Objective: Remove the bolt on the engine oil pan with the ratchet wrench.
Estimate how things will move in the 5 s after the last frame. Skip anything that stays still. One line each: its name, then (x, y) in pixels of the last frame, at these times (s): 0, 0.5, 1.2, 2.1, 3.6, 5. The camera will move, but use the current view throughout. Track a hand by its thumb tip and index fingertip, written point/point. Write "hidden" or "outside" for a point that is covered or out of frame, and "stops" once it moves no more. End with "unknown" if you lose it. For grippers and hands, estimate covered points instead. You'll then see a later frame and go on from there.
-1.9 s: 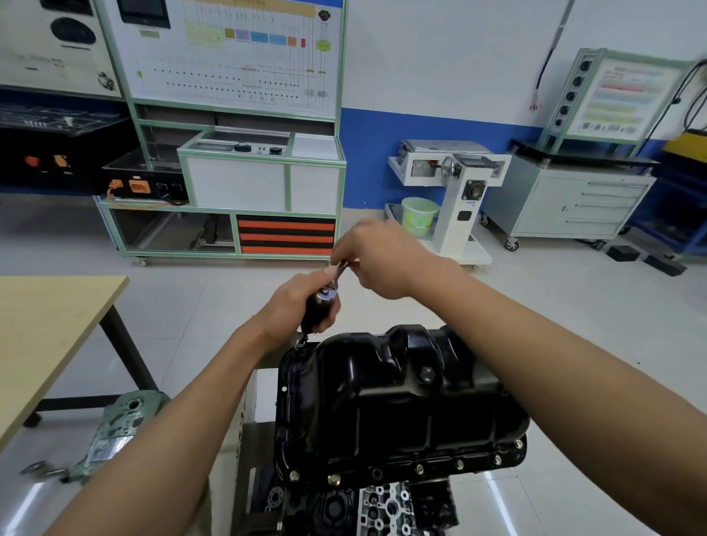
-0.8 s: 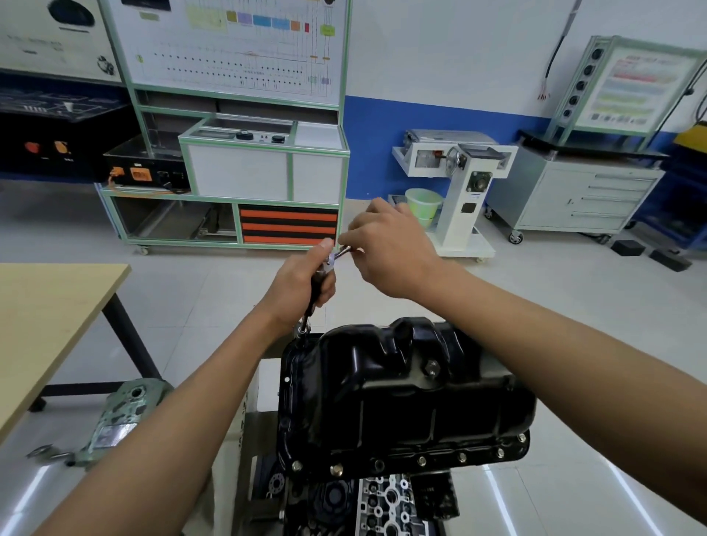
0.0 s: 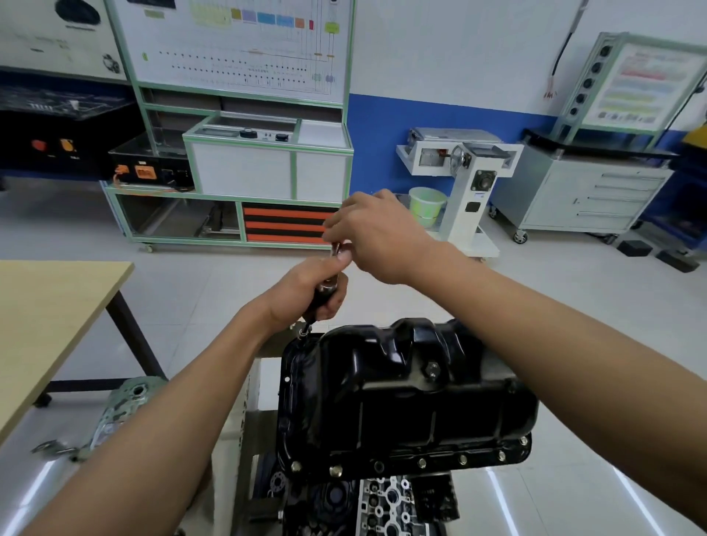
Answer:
left hand: (349, 254)/(328, 305) (321, 238)/(322, 278) (321, 225)/(326, 275) (317, 231)/(318, 277) (343, 262)/(323, 292) (312, 228)/(321, 272)
right hand: (348, 237)/(336, 245) (312, 309)/(357, 313) (327, 300)/(363, 303) (333, 299)/(369, 305) (346, 243)/(336, 241) (316, 319)/(355, 317)

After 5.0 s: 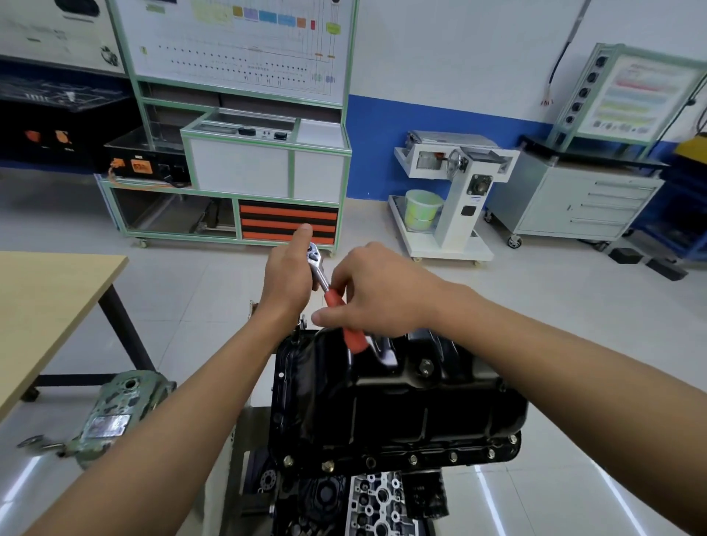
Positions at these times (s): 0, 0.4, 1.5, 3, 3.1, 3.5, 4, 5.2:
ratchet wrench with red handle and black socket extension: (321, 279) (331, 260) (321, 257) (326, 264) (334, 268) (325, 272) (326, 263) (314, 260)
left hand: (310, 225)/(318, 268) (349, 258)/(327, 298) (323, 239)/(307, 281) (347, 265)/(326, 297) (362, 282)/(328, 309) (323, 218)/(315, 267) (343, 267)/(322, 300) (335, 243)/(311, 290)
right hand: (313, 314)/(351, 313) (349, 240)/(343, 244) (356, 246)/(357, 254) (365, 273)/(364, 273) (363, 242)/(354, 251) (325, 295)/(362, 303) (356, 253)/(345, 255) (350, 248)/(332, 251)

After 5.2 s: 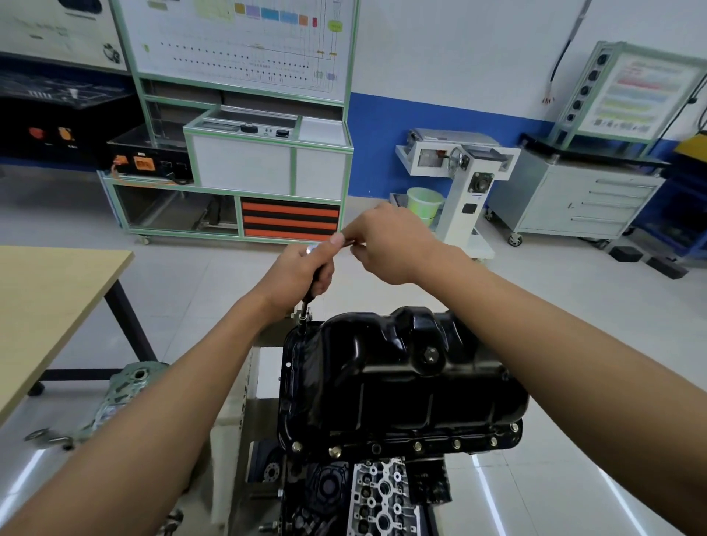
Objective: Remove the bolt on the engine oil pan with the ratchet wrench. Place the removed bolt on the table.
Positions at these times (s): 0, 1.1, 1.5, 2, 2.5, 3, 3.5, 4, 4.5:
ratchet wrench with red handle and black socket extension: (323, 251) (324, 269) (335, 262) (342, 256) (341, 261) (361, 246) (344, 244) (101, 330) outside
small metal bolt: hidden hidden hidden hidden hidden (300, 327) (256, 317) outside outside
left hand: (344, 233)/(320, 279) (310, 214)/(318, 260) (341, 243)/(332, 281) (321, 214)/(350, 266) (296, 338)/(307, 338) (300, 332)/(303, 328) (251, 326)/(259, 321) outside outside
right hand: (357, 240)/(339, 243) (313, 296)/(356, 301) (371, 263)/(371, 271) (321, 292)/(334, 275) (322, 266)/(347, 272) (343, 248)/(362, 257) (329, 227)/(336, 246) (85, 314)/(87, 331) outside

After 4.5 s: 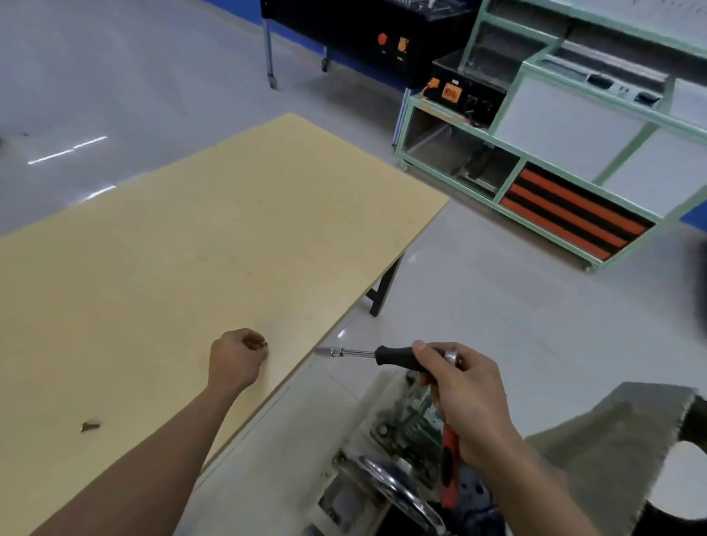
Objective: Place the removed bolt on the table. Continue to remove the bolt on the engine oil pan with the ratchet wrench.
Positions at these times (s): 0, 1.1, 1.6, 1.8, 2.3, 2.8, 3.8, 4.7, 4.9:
ratchet wrench with red handle and black socket extension: (425, 360) hidden outside outside outside outside outside outside outside

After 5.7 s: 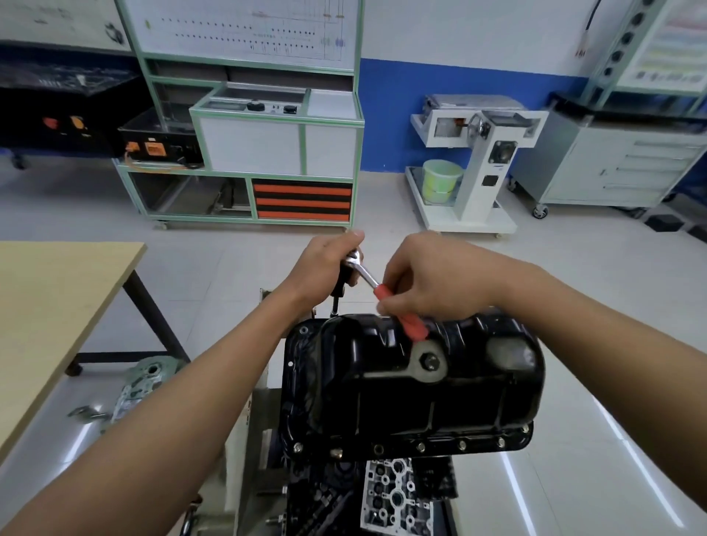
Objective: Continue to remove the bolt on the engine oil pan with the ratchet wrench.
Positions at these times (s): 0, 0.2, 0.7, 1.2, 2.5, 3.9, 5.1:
ratchet wrench with red handle and black socket extension: (366, 274) (368, 255) (375, 270) (373, 251) (373, 248) (374, 250) (356, 237)
left hand: (360, 230)/(357, 269) (372, 242)/(361, 281) (369, 215)/(368, 267) (382, 258)/(367, 295) (369, 222)/(358, 267) (374, 228)/(363, 265) (364, 217)/(353, 270)
right hand: (375, 305)/(400, 309) (399, 241)/(388, 244) (378, 295)/(417, 303) (390, 233)/(380, 235) (389, 255)/(405, 256) (388, 269)/(403, 274) (373, 222)/(367, 226)

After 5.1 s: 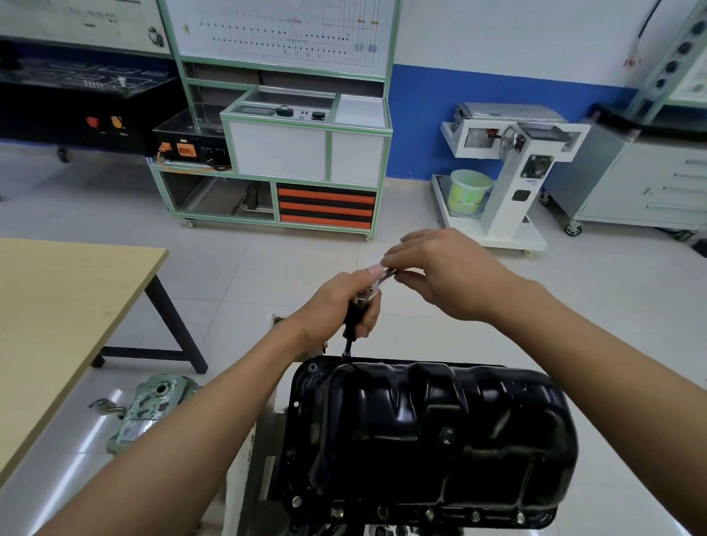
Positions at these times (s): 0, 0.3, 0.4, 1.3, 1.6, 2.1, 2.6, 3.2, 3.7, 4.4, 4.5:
ratchet wrench with red handle and black socket extension: (372, 286) (379, 295) (381, 303) (385, 293) (383, 300) (389, 284) (390, 299) (397, 310) (379, 302) (383, 304) (387, 292)
left hand: (382, 268)/(367, 323) (369, 252)/(374, 310) (370, 252)/(377, 311) (375, 241)/(379, 295) (385, 269)/(378, 312) (403, 273)/(376, 316) (387, 267)/(378, 311) (387, 247)/(387, 318) (400, 280)/(374, 336) (392, 282)/(373, 335) (403, 293)/(376, 342)
right hand: (392, 270)/(385, 271) (388, 311)/(417, 322) (379, 324)/(432, 330) (390, 322)/(431, 328) (403, 326)/(433, 330) (409, 283)/(407, 287) (400, 325)/(429, 335) (391, 346)/(433, 342) (394, 271)/(383, 276) (407, 308)/(398, 307) (399, 278)/(382, 281)

